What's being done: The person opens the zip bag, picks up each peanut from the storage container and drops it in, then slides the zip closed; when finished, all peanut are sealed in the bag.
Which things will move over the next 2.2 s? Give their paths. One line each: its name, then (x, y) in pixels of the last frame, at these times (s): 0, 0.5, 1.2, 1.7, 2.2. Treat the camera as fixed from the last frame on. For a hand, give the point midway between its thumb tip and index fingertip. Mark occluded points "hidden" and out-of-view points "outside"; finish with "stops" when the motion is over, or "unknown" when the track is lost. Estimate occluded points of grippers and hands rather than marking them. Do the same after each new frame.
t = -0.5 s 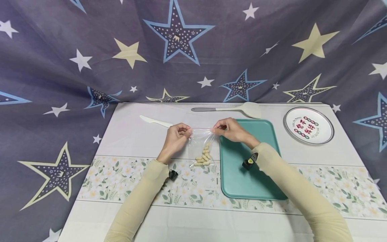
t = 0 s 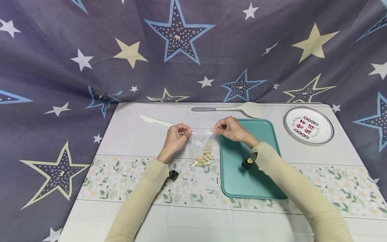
right hand: (209, 131) (208, 130) (208, 130) (203, 131) (199, 132)

